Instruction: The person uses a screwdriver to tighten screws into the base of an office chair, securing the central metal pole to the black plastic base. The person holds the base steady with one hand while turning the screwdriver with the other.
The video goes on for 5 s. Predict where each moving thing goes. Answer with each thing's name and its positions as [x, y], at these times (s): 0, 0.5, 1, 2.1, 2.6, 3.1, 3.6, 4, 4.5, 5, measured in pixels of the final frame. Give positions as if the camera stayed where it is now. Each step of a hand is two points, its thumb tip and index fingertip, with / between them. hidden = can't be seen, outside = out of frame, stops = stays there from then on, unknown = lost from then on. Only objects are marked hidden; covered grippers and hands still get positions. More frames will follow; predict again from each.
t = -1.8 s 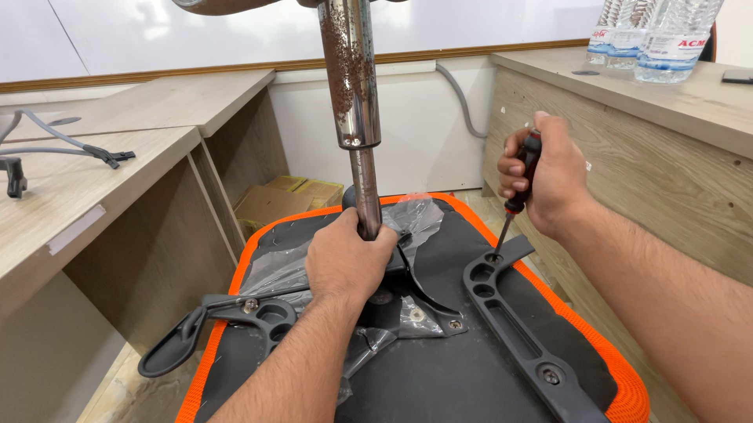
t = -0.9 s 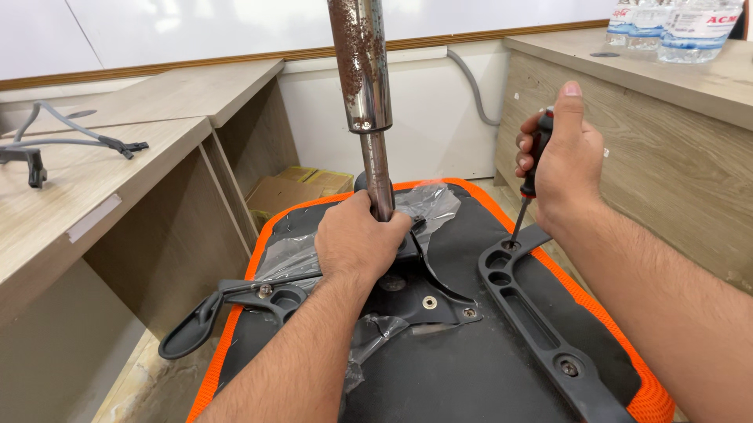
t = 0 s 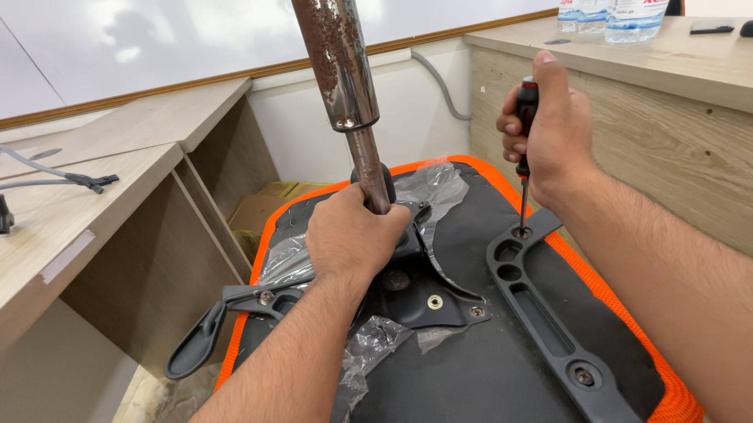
black and red screwdriver: [525, 157] [517, 148] [536, 149] [521, 153] [527, 157] [509, 162] [512, 160] [518, 164] [532, 162] [521, 156]
left hand: [395, 212]/[381, 218] [397, 211]/[376, 212] [396, 205]/[370, 213] [390, 216]/[368, 207] [391, 218]/[370, 210] [391, 219]/[366, 211] stops
right hand: [543, 54]/[517, 108] [546, 60]/[509, 106] [555, 59]/[534, 100] [537, 67]/[512, 101] [530, 66]/[525, 100] [501, 80]/[491, 112] [508, 64]/[497, 109] [515, 81]/[509, 123] [556, 65]/[521, 117] [534, 54]/[520, 102]

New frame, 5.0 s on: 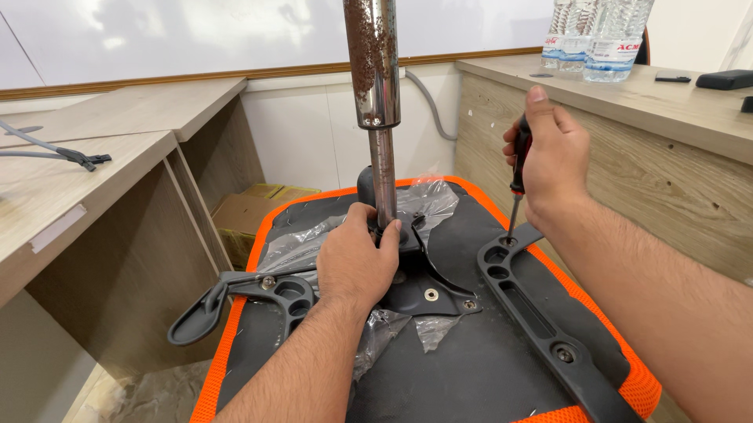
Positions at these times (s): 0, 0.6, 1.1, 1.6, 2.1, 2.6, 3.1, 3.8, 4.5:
right hand: [537, 89]/[521, 129] [553, 92]/[535, 120] [560, 88]/[531, 120] [564, 93]/[526, 124] [562, 96]/[523, 125] [575, 101]/[549, 125] [562, 101]/[543, 121] [562, 108]/[537, 129] [553, 100]/[521, 129]

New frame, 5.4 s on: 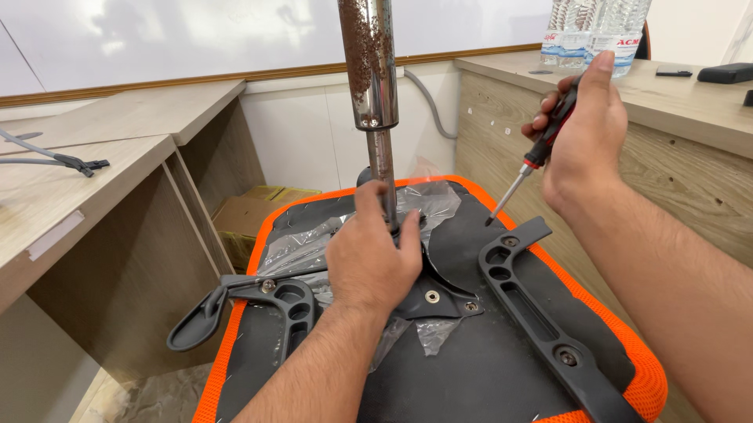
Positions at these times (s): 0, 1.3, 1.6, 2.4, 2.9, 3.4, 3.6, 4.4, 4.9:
black and red screwdriver: [537, 153] [536, 167] [539, 169] [537, 172] [525, 172] [527, 172] [526, 171] [516, 173] [524, 171]
left hand: [414, 213]/[382, 192] [450, 263]/[428, 257] [447, 264]/[429, 257] stops
right hand: [612, 57]/[569, 88] [545, 117]/[560, 113] [542, 122]/[559, 116] [531, 124]/[548, 121] [517, 121]/[533, 118] [526, 122]/[527, 125] [524, 111]/[521, 126] [517, 134]/[509, 139] [538, 128]/[517, 135]

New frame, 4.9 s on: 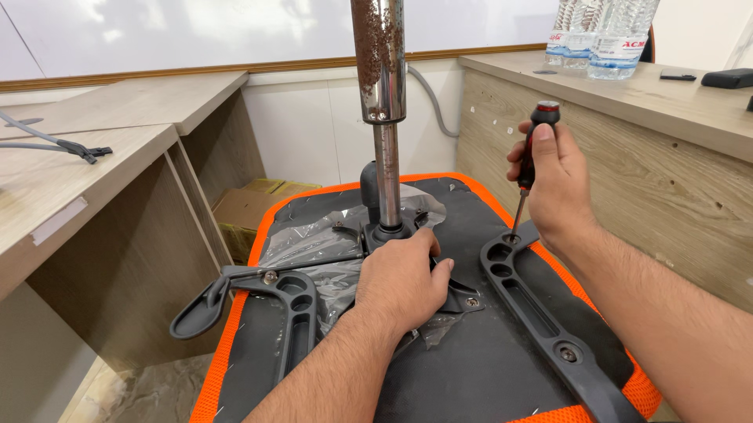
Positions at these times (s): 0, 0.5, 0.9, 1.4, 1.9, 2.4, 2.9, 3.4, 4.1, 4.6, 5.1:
right hand: [542, 127]/[520, 134] [548, 122]/[531, 122] [518, 132]/[526, 133] [523, 125]/[520, 139] [530, 124]/[526, 138] [538, 127]/[527, 128] [526, 131]/[533, 134] [520, 136]/[523, 142] [529, 133]/[522, 137] [553, 122]/[532, 126] [525, 132]/[532, 134]

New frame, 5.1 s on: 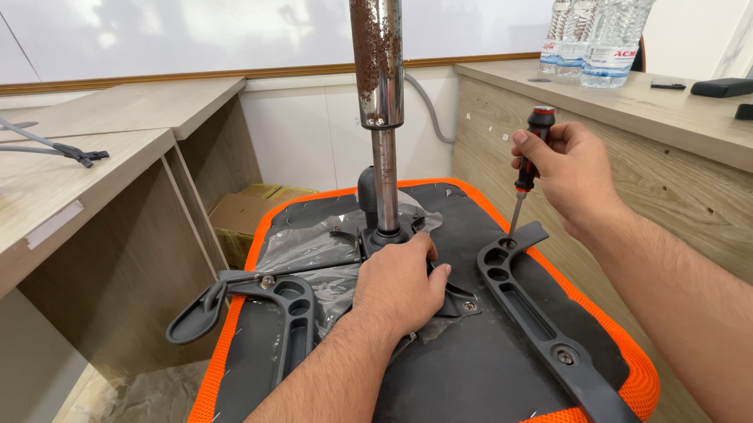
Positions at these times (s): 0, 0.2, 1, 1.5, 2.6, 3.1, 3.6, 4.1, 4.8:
black and red screwdriver: [526, 173] [529, 173] [528, 172] [527, 172] [536, 178] [539, 181] [530, 177] stops
right hand: [521, 137]/[529, 140] [536, 129]/[522, 133] [538, 126]/[519, 135] [525, 139]/[525, 148] [526, 134]/[527, 137] [533, 121]/[545, 140] [517, 129]/[523, 137] [514, 126]/[523, 143] [526, 111]/[534, 139]

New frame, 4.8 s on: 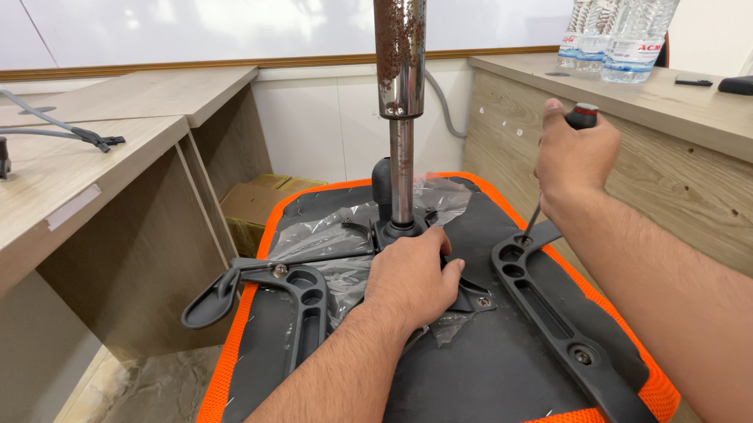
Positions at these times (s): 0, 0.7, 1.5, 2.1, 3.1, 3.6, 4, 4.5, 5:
black and red screwdriver: [553, 174] [535, 173] [555, 168] [538, 176] [557, 170] [551, 171] [564, 177] stops
right hand: [549, 104]/[556, 132] [548, 95]/[539, 122] [601, 83]/[573, 116] [540, 102]/[524, 134] [604, 90]/[565, 116] [581, 87]/[571, 109] [634, 93]/[595, 123] [628, 81]/[591, 123] [605, 97]/[580, 129]

